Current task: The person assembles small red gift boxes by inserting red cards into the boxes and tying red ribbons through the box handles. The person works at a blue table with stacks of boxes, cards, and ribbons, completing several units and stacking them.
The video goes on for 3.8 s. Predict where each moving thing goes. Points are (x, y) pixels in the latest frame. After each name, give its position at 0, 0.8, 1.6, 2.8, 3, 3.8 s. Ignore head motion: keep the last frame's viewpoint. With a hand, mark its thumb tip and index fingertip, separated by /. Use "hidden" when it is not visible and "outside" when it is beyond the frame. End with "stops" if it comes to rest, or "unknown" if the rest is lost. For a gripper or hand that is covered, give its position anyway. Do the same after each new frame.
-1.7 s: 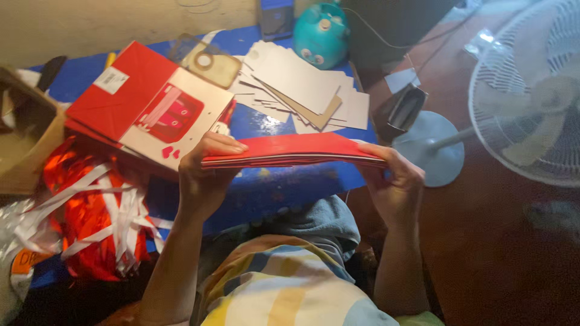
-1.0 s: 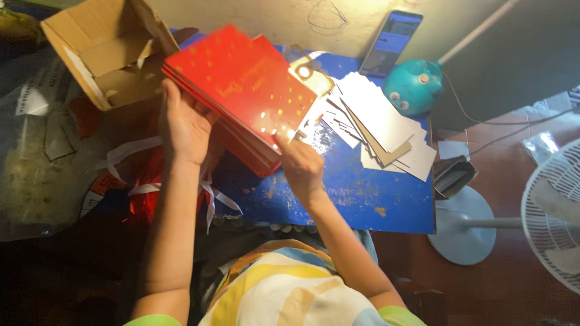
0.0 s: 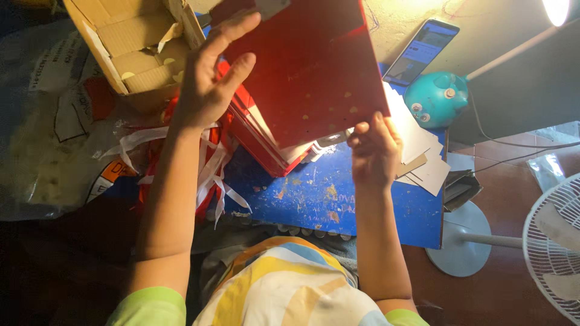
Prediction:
bunch of red gift bags with gold hearts: (304, 63) (283, 107) (277, 101) (285, 118) (305, 130) (327, 142)
thick stack of red and cream gift bags: (267, 145) (267, 145) (275, 127) (286, 145) (311, 157) (324, 160)
left hand: (254, 63)/(254, 25) (304, 78)/(276, 30) (304, 98)/(300, 89) (307, 120)/(311, 107) (328, 140)/(330, 125) (347, 186)/(350, 166)
right hand: (379, 118)/(375, 115) (325, 165)/(320, 156) (314, 143)/(307, 141) (321, 158)/(321, 152) (350, 169)/(347, 157) (381, 169)/(370, 162)

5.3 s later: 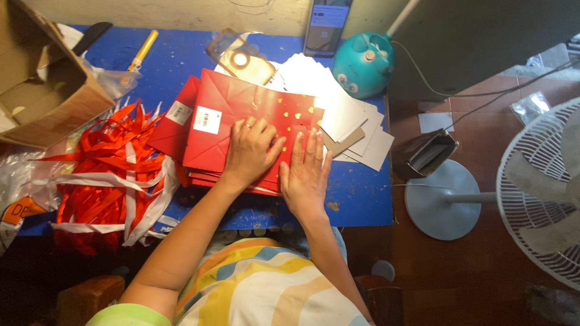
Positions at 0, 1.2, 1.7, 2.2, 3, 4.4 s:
bunch of red gift bags with gold hearts: (252, 129) (268, 136) (260, 144) (253, 144) (251, 150) (252, 151)
left hand: (284, 139)/(273, 140) (289, 156)/(288, 132) (278, 164)/(276, 146) (280, 162)/(277, 135) (286, 164)/(281, 121) (293, 170)/(293, 134)
right hand: (282, 163)/(301, 134) (301, 170)/(316, 141) (278, 118)/(284, 104) (305, 163)/(336, 142) (314, 177)/(341, 149) (317, 173)/(319, 156)

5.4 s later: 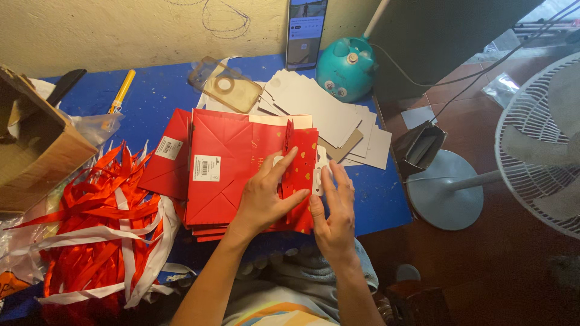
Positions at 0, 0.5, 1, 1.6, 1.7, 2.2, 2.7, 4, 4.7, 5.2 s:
left hand: (307, 194)/(295, 146) (310, 201)/(294, 144) (287, 192)/(294, 146) (292, 178)/(288, 144) (286, 176)/(289, 147) (287, 175)/(293, 163) (295, 188)/(288, 177) (291, 188)/(281, 176) (292, 188)/(284, 174) (297, 192)/(287, 175)
right hand: (313, 195)/(325, 169) (318, 194)/(321, 170) (326, 195)/(330, 170) (303, 213)/(290, 187) (309, 207)/(307, 178) (314, 200)/(329, 173) (301, 208)/(301, 179) (317, 204)/(327, 173) (306, 210)/(306, 180) (297, 212)/(302, 178)

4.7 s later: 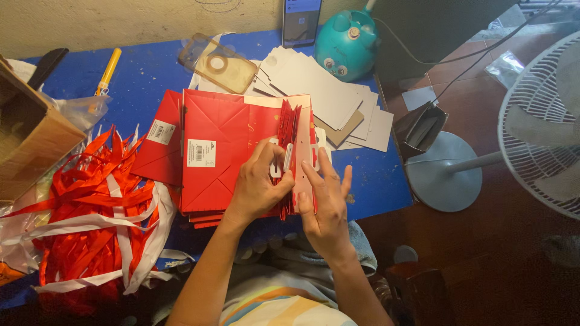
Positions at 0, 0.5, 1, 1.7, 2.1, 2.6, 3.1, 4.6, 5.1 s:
bunch of red gift bags with gold hearts: (240, 154) (240, 153) (241, 152) (239, 153) (240, 154) (240, 155) (238, 156) (224, 153) (224, 154)
left hand: (290, 171)/(281, 158) (295, 175)/(285, 158) (300, 180)/(285, 156) (291, 171)/(279, 155) (295, 172)/(283, 155) (297, 175)/(285, 153) (292, 178)/(281, 155) (279, 157)/(262, 138) (271, 158)/(256, 136)
right hand: (304, 194)/(304, 163) (295, 196)/(300, 161) (291, 199)/(298, 161) (319, 189)/(332, 156) (312, 199)/(326, 163) (319, 195)/(336, 162) (297, 215)/(312, 179) (296, 199)/(295, 172) (279, 204)/(278, 178)

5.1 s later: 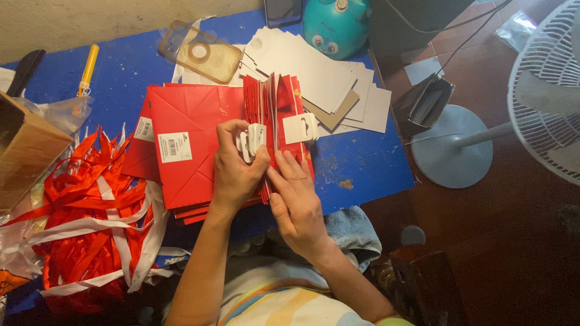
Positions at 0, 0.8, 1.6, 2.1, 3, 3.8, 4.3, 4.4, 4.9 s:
bunch of red gift bags with gold hearts: (213, 145) (209, 145) (207, 144) (208, 144) (207, 145) (207, 146) (221, 127) (220, 119) (216, 121)
thick stack of red and cream gift bags: (237, 153) (238, 153) (236, 153) (236, 152) (236, 152) (237, 153) (222, 147) (221, 142) (219, 139)
left hand: (262, 146)/(244, 123) (259, 143)/(242, 134) (259, 141)/(243, 135) (261, 139)/(246, 133) (258, 141)/(245, 136) (255, 139)/(244, 136) (294, 135)/(251, 87) (294, 141)/(253, 91) (151, 172)/(142, 165)
right hand: (273, 193)/(270, 166) (249, 204)/(243, 175) (261, 205)/(275, 165) (264, 200)/(270, 166) (284, 187)/(299, 151) (257, 203)/(267, 166) (285, 171)/(298, 135) (293, 159)/(314, 122) (210, 184)/(190, 168)

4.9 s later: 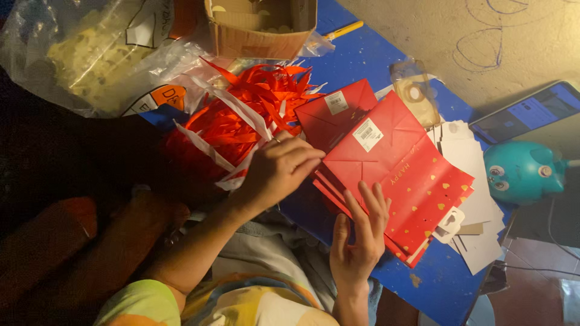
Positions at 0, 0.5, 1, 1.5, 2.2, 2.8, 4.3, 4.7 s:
bunch of red gift bags with gold hearts: (397, 174) (397, 174) (397, 174) (397, 174) (397, 174) (397, 174) (397, 174) (377, 187)
red ribbon: hidden (289, 140) (341, 201) (368, 219) (363, 243) (373, 246) (414, 304) (449, 322)
left hand: (316, 161)/(318, 153) (292, 141)/(291, 132) (338, 225)/(351, 214) (370, 249)/(369, 239) (365, 263)/(372, 252) (356, 238)/(374, 233) (365, 263)/(386, 258) (408, 264)/(421, 216)
right hand: (344, 213)/(350, 193) (314, 199)/(314, 179) (365, 219)/(353, 190) (395, 240)/(400, 215) (396, 249)/(401, 221) (385, 260)/(397, 238) outside outside

